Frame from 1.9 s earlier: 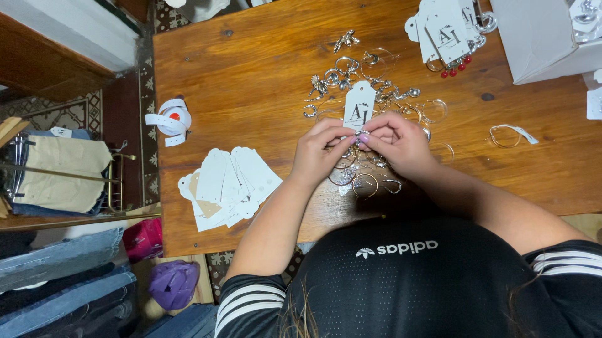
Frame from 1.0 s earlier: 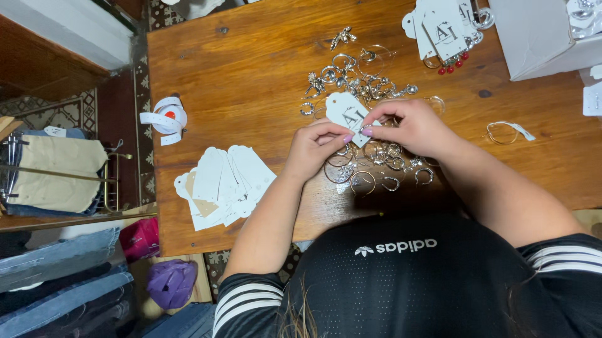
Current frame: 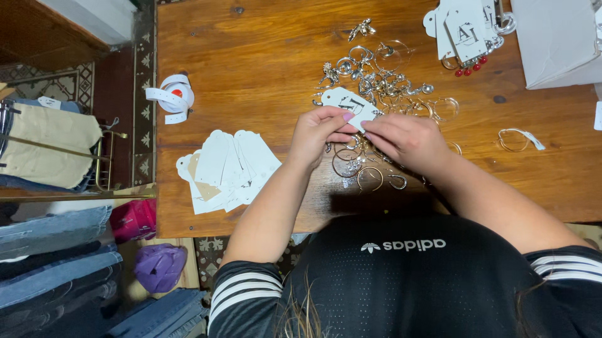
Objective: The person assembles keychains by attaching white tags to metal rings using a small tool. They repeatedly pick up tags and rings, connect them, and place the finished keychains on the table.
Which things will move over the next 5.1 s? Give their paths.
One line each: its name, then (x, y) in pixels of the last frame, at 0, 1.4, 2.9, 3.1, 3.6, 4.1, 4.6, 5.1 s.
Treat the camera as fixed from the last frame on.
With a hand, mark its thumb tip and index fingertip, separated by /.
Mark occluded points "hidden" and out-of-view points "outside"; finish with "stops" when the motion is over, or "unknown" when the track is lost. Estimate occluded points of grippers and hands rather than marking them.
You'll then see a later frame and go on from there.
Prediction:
white tag with AJ logo: (351, 107) (342, 110) (350, 106) (361, 114) (482, 40) stops
small silver earring: (364, 131) (367, 130) (380, 118) (378, 138) (474, 78) hidden hidden hidden
left hand: (349, 116)/(351, 113) (361, 133)/(362, 132) (357, 122)/(354, 127) (366, 130)/(363, 131) (267, 101)/(272, 95) (241, 177)/(212, 160) (249, 174)/(210, 153) (218, 174)/(191, 157)
right hand: (370, 131)/(362, 127) (370, 131)/(364, 124) (380, 124)/(377, 120) (379, 122)/(375, 117) (486, 59)/(489, 53) (491, 55)/(499, 29) (439, 79)/(440, 65) (429, 96)/(430, 83)

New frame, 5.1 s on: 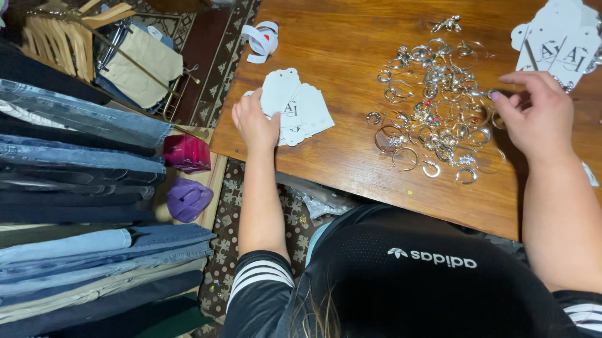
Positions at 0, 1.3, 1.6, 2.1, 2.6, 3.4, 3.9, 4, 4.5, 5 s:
blank white tag with brown back: (277, 93) (396, 52) (403, 58) (404, 56) (410, 70) (406, 73) (407, 77) (405, 82) (413, 84) (411, 66)
silver ball earring: hidden hidden hidden (413, 123) (449, 87) (431, 102) (436, 101) (442, 100) (412, 112) (434, 98)
left hand: (275, 114)/(260, 90) (401, 77)/(398, 69) (405, 85)/(403, 77) (406, 83)/(404, 82) (405, 93)/(401, 99) (422, 99)/(427, 96) (410, 92)/(415, 91) (395, 86)/(394, 85) (398, 102)/(399, 98) (404, 89)/(404, 85)
right hand: (496, 94)/(501, 80) (439, 112)/(439, 106) (424, 118)/(420, 113) (411, 125)/(415, 117) (449, 93)/(453, 80) (436, 100)/(428, 95) (444, 98)/(441, 98) (449, 94)/(447, 93) (409, 117)/(412, 110) (431, 102)/(438, 87)

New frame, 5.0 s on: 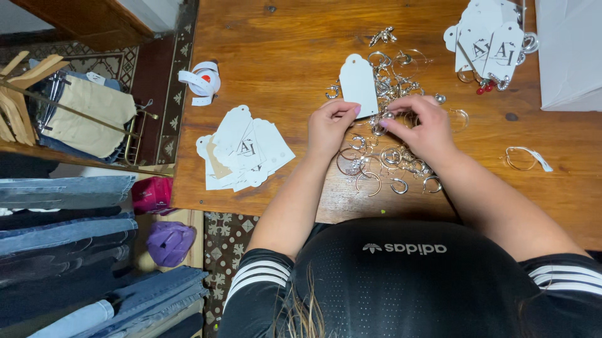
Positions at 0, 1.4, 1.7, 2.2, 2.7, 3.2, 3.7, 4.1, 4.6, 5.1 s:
blank white tag with brown back: (358, 86) (371, 86) (364, 97) (360, 99) (373, 98) (368, 97) (349, 95) (360, 100) (373, 93) (370, 90)
silver ball earring: (388, 116) (389, 118) (383, 122) (380, 124) (379, 121) (383, 128) (375, 119) (378, 126) stops
silver ball earring: (440, 99) (440, 99) (440, 99) (440, 99) (440, 99) (440, 99) (437, 96) (409, 101) (387, 118) (384, 117)
left hand: (357, 110)/(356, 105) (378, 125)/(379, 117) (376, 121)/(379, 115) (374, 121)/(377, 118) (374, 123)/(377, 120) (359, 113)/(375, 118) (360, 109)/(362, 115) (368, 123)/(356, 104) (375, 125)/(381, 117) (374, 119)/(378, 115)
right hand: (385, 120)/(389, 104) (390, 110)/(392, 108) (390, 117)/(389, 112) (387, 122)/(387, 115) (380, 127)/(383, 115) (380, 131)/(382, 122) (430, 101)/(434, 87) (415, 109)/(414, 93) (393, 125)/(387, 113) (386, 125)/(386, 111)

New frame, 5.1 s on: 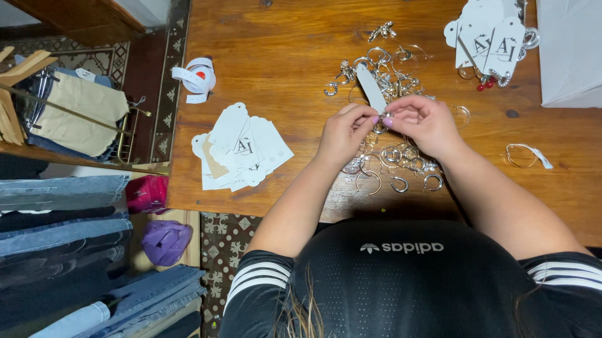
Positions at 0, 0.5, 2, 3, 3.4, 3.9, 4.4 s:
blank white tag with brown back: (371, 89) (374, 87) (366, 97) (369, 92) (380, 95) (378, 90) (379, 101)
silver ball earring: (386, 116) (391, 107) (390, 103) (384, 116) (388, 113) (382, 118) (369, 134)
left hand: (375, 119)/(379, 115) (370, 115)/(373, 109) (378, 121)/(381, 117) (373, 122)/(375, 120) (375, 119)/(378, 116) (363, 112)/(376, 118) (376, 115)/(372, 131)
right hand: (387, 124)/(387, 110) (391, 114)/(394, 101) (393, 111)/(393, 99) (381, 121)/(378, 110) (386, 123)/(388, 107) (385, 124)/(383, 116) (374, 138)/(370, 135)

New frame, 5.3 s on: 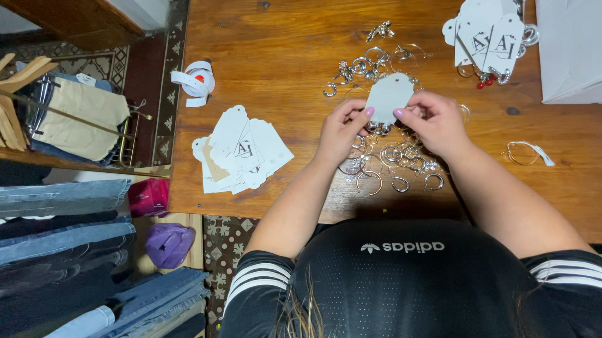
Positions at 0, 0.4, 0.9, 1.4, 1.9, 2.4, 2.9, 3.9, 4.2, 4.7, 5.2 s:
blank white tag with brown back: (388, 98) (394, 91) (502, 34) (502, 46) (493, 48) (510, 43) stops
blank white tag with brown back: (230, 129) (230, 129) (230, 129) (230, 129) (231, 130) (226, 123) (321, 74) (318, 78) (327, 83) (326, 89) (315, 85)
silver ball earring: (373, 126) (370, 117) (470, 72) (475, 83) (478, 80) (480, 79) stops
silver ball earring: (385, 129) (387, 123) (496, 77) (497, 87) (495, 86) (498, 85) stops
chunky silver hoop earring: hidden hidden hidden hidden (337, 143) (337, 143) (337, 143) (355, 95) (352, 100) (349, 102) (347, 104)
left hand: (371, 113)/(372, 108) (375, 124)/(371, 106) (371, 124)/(376, 109) (364, 118)/(366, 108) (245, 132)/(222, 125) (244, 131)/(209, 112) (328, 84)/(327, 79) (331, 102)/(337, 79) (346, 109)/(349, 100) (340, 106)/(343, 105) (333, 100)/(336, 96)
right hand: (399, 110)/(400, 110) (402, 105)/(404, 107) (519, 46)/(518, 55) (521, 49)/(532, 39) (502, 46)/(498, 46) (476, 62)/(477, 54) (355, 139)/(351, 127) (362, 100)/(362, 89) (361, 105)/(359, 94) (358, 102)/(357, 93) (356, 103)/(355, 97)

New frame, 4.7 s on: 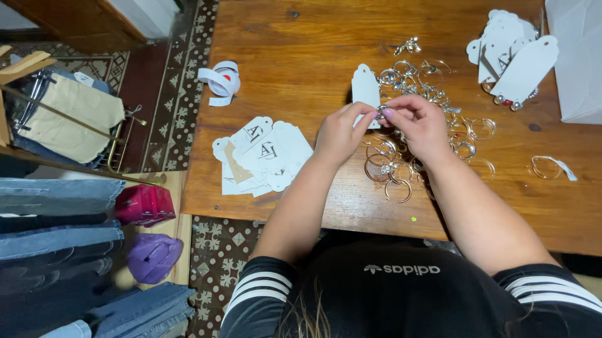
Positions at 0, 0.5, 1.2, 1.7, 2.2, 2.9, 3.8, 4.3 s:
blank white tag with brown back: (366, 95) (357, 89) (360, 98) (365, 96) (356, 104) (354, 110) (352, 106) (356, 100)
chunky silver hoop earring: (382, 111) (383, 112) (382, 115) (383, 120) (385, 119) (377, 124) (378, 125) (381, 121)
left hand: (372, 115)/(374, 114) (366, 108)/(368, 105) (374, 116)/(378, 113) (376, 119)/(377, 114) (373, 122)/(371, 125) (370, 130)/(365, 130) (372, 123)/(370, 123) (369, 119)/(373, 113)
right hand: (388, 112)/(387, 103) (389, 112)/(389, 106) (386, 114)/(385, 109) (388, 117)/(390, 109) (385, 118)/(386, 108) (379, 123)/(376, 113) (380, 119)/(378, 112) (385, 115)/(381, 109)

